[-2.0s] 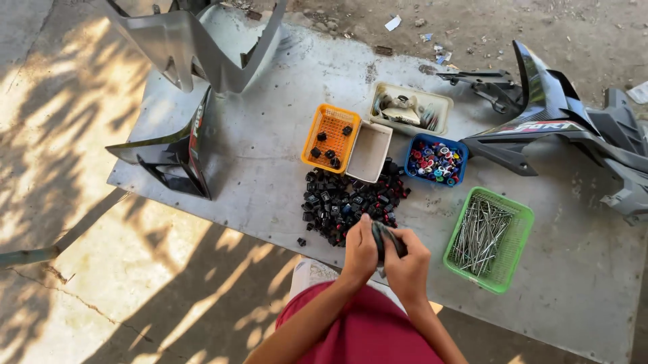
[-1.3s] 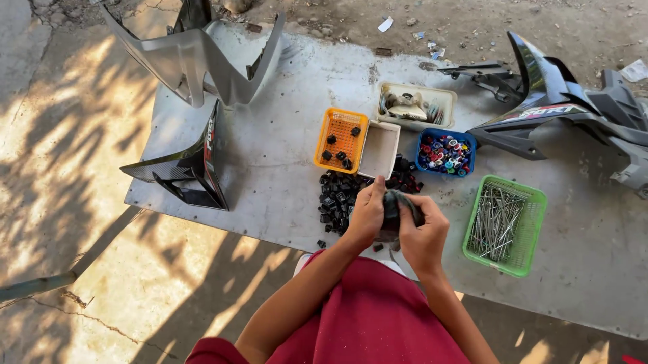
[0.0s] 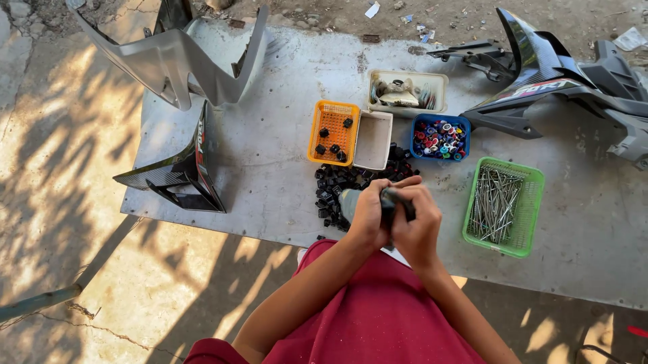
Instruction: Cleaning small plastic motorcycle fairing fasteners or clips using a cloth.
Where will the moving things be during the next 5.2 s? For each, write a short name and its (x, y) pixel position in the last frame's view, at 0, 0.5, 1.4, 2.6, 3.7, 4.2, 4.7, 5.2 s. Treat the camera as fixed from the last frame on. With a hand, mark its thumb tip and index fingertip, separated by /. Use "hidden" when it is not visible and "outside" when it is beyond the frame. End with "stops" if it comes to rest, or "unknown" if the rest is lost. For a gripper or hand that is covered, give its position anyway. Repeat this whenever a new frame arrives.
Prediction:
blue-grey floral cloth: (389, 204) (384, 224) (396, 218) (364, 216) (386, 241) (384, 237) (396, 231) (388, 235)
small black plastic clip: (387, 198) (378, 198) (396, 202) (335, 152) stops
left hand: (385, 181)/(396, 185) (375, 180)/(395, 175) (391, 193)/(401, 179) (355, 167)/(348, 161) (384, 223)/(388, 200) (385, 230)/(384, 211) (396, 237)/(390, 224) (379, 203)/(386, 211)
right hand: (398, 200)/(396, 193) (384, 221)/(382, 214) (401, 202)/(398, 194) (382, 209)/(380, 202) (394, 224)/(395, 221) (392, 224)/(391, 218) (404, 221)/(401, 215) (396, 224)/(398, 216)

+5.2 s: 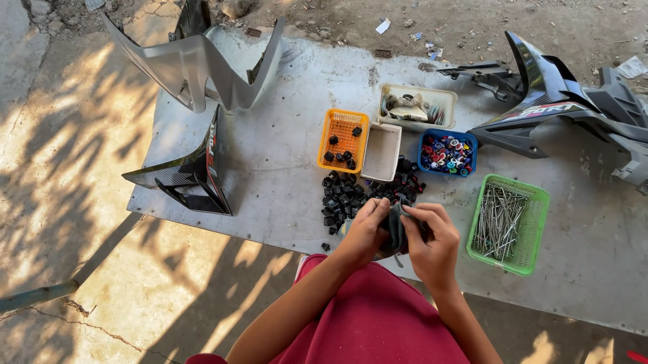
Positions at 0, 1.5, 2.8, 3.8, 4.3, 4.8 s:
blue-grey floral cloth: (395, 231) (404, 224) (405, 227) (404, 230) (412, 226) (404, 232)
left hand: (386, 201)/(393, 209) (390, 196)/(390, 217) (402, 195)/(394, 202) (398, 191)/(400, 202) (401, 197)/(404, 199) (395, 190)/(408, 201)
right hand: (404, 219)/(406, 211) (403, 214)/(403, 211) (417, 215)/(415, 208) (415, 221)/(421, 220) (417, 205)/(423, 207) (400, 222)/(406, 220)

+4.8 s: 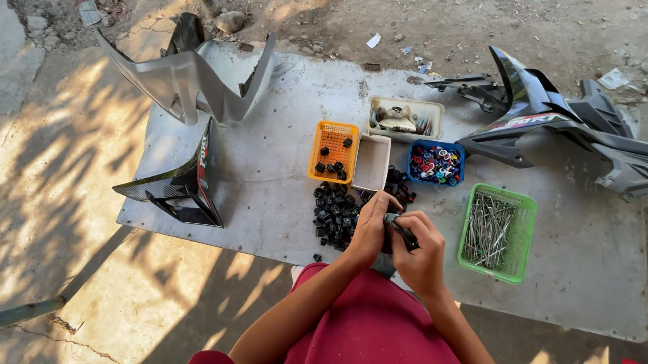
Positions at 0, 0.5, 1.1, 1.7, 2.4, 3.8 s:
blue-grey floral cloth: (395, 238) (380, 220) (346, 208) (348, 205) (363, 224) (402, 242)
small black plastic clip: (390, 217) (343, 189) (309, 168) (324, 144) stops
small black plastic clip: hidden hidden hidden hidden (364, 214) (395, 225)
left hand: (386, 196)/(399, 207) (375, 186)/(374, 206) (319, 150)/(308, 146) (343, 190)/(339, 186) (364, 227)/(367, 206) (399, 242)/(402, 227)
right hand: (390, 227)/(397, 225) (381, 211)/(385, 208) (373, 202)/(375, 202) (366, 206)/(364, 199) (371, 226)/(372, 220) (411, 224)/(409, 217)

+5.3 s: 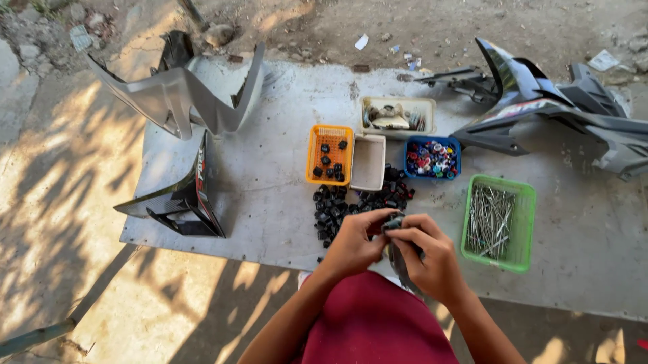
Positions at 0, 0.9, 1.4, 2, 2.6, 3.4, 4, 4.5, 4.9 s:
blue-grey floral cloth: (397, 248) (394, 242) (385, 249) (386, 237) (379, 237) (383, 230) (354, 205) (343, 217) (346, 222)
small black plastic clip: (391, 222) (391, 208) (382, 222) (380, 208) (377, 208) (374, 209) (328, 193) (307, 186) (309, 177)
left hand: (395, 233)/(401, 215) (384, 210)/(396, 219) (376, 206)/(388, 216) (378, 207)/(385, 215) (366, 200)/(375, 210) (377, 205)/(381, 202) (345, 196)/(360, 195) (313, 171)/(312, 176) (334, 190)/(329, 187)
right hand: (401, 237)/(397, 229) (399, 224)/(400, 219) (389, 232)/(390, 225) (391, 220)/(393, 216) (380, 220)/(380, 215) (389, 211)/(391, 207) (355, 201)/(356, 197) (369, 206)/(369, 202) (366, 222)/(366, 220)

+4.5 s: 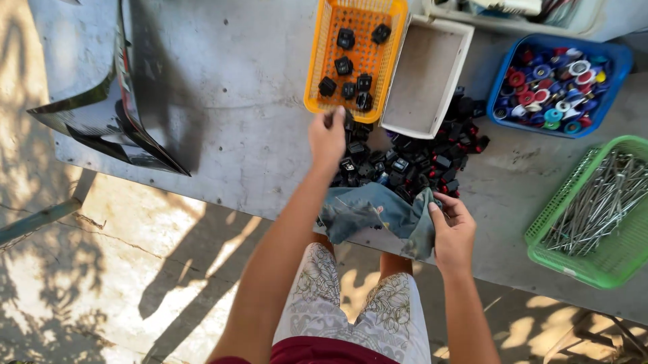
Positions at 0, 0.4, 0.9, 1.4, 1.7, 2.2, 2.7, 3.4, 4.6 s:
blue-grey floral cloth: (383, 214) (387, 214) (402, 224) (438, 355) outside outside outside outside outside
small black plastic clip: (330, 118) (335, 103) stops
small black plastic clip: hidden (367, 147) (395, 189) (438, 341) outside outside outside outside outside
left hand: (341, 109)/(338, 113) (375, 149)/(365, 141) (400, 198)/(393, 184) (436, 314)/(421, 330) (437, 345)/(423, 360) outside outside outside outside
right hand: (435, 204)/(437, 195) (421, 222)/(421, 217) (430, 222)/(435, 210) (460, 355)/(464, 344) outside outside outside outside outside

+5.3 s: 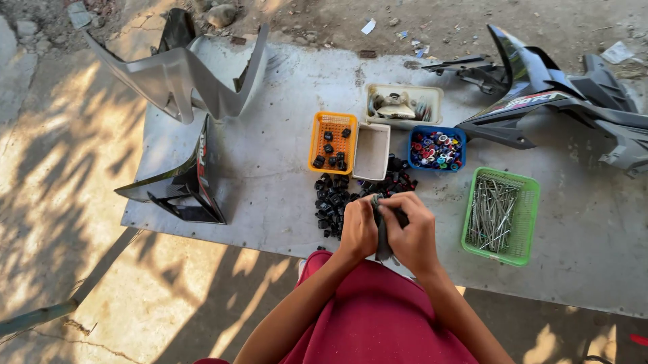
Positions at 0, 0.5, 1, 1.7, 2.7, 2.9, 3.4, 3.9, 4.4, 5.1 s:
blue-grey floral cloth: (384, 229) (386, 224) (386, 232) (376, 236) (344, 206) (339, 207) (341, 210) (351, 207) (358, 199) (374, 210)
small black plastic clip: (375, 200) (381, 199) (380, 200) (367, 199) (320, 156) stops
small black plastic clip: hidden hidden hidden hidden hidden hidden hidden (337, 176) (364, 204) (373, 184)
left hand: (366, 194)/(378, 206) (361, 193)/(374, 206) (367, 187)/(379, 185) (364, 198)/(358, 175) (326, 167)/(314, 162) (322, 167)/(316, 165) (326, 180)/(320, 173) (336, 181)/(335, 170) (354, 199)/(366, 205) (362, 179)/(372, 203)
right hand: (384, 213)/(383, 206) (385, 210)/(388, 205) (389, 213)/(391, 207) (381, 219)/(379, 220) (359, 192)/(361, 188) (357, 193)/(358, 190) (356, 198)/(357, 194) (368, 196)/(370, 190) (362, 211)/(363, 205) (380, 196)/(379, 190)

